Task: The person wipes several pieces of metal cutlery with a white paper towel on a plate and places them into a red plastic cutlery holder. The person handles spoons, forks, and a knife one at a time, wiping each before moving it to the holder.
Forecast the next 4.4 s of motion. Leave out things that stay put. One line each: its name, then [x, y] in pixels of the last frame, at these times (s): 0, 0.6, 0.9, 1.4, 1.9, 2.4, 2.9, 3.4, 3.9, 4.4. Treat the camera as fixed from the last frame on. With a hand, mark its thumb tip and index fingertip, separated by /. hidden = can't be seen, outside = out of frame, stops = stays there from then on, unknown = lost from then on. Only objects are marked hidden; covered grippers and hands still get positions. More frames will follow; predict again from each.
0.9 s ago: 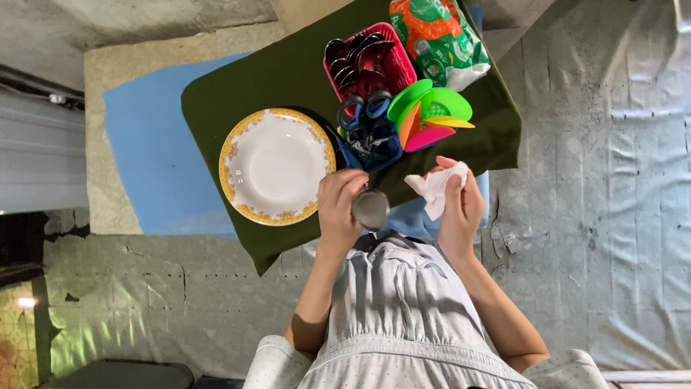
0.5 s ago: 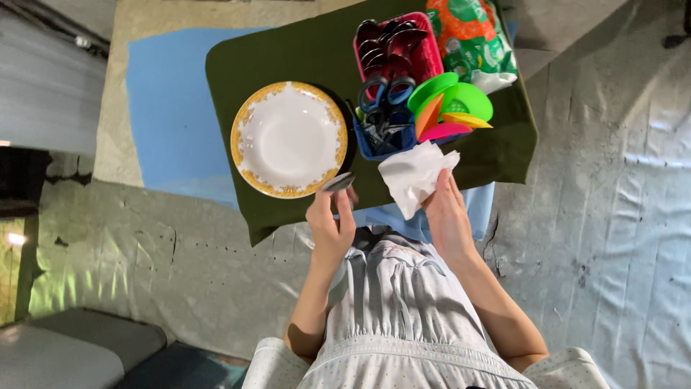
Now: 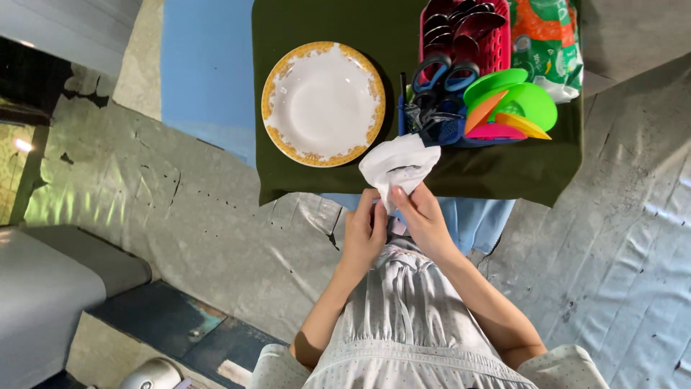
metal spoon: [387, 194] [395, 199] [391, 190] [383, 176] [506, 18] hidden hidden hidden hidden hidden
white paper towel: [397, 165] [411, 170] [387, 205] [400, 160] [548, 33] [563, 35] [524, 29] [561, 17] [611, 1] outside
slim metal utensil: hidden hidden hidden hidden hidden hidden hidden hidden [547, 11] [525, 4]
left hand: [379, 204]/[387, 201] [387, 216]/[388, 215] [368, 220]/[375, 205] [371, 187]/[379, 197] [491, 27]/[488, 27] [503, 23]/outside [423, 108]/[419, 73] [426, 100]/[430, 98] [460, 33]/[465, 20] [460, 17]/[469, 1]
right hand: [396, 190]/[387, 179] [416, 177]/[437, 197] [408, 195]/[407, 199] [425, 167]/[406, 159] [589, 22]/[558, 4] [622, 23]/[590, 9] [562, 39]/[535, 13] [475, 131]/[484, 128] outside/[617, 14] [576, 24]/[599, 3]

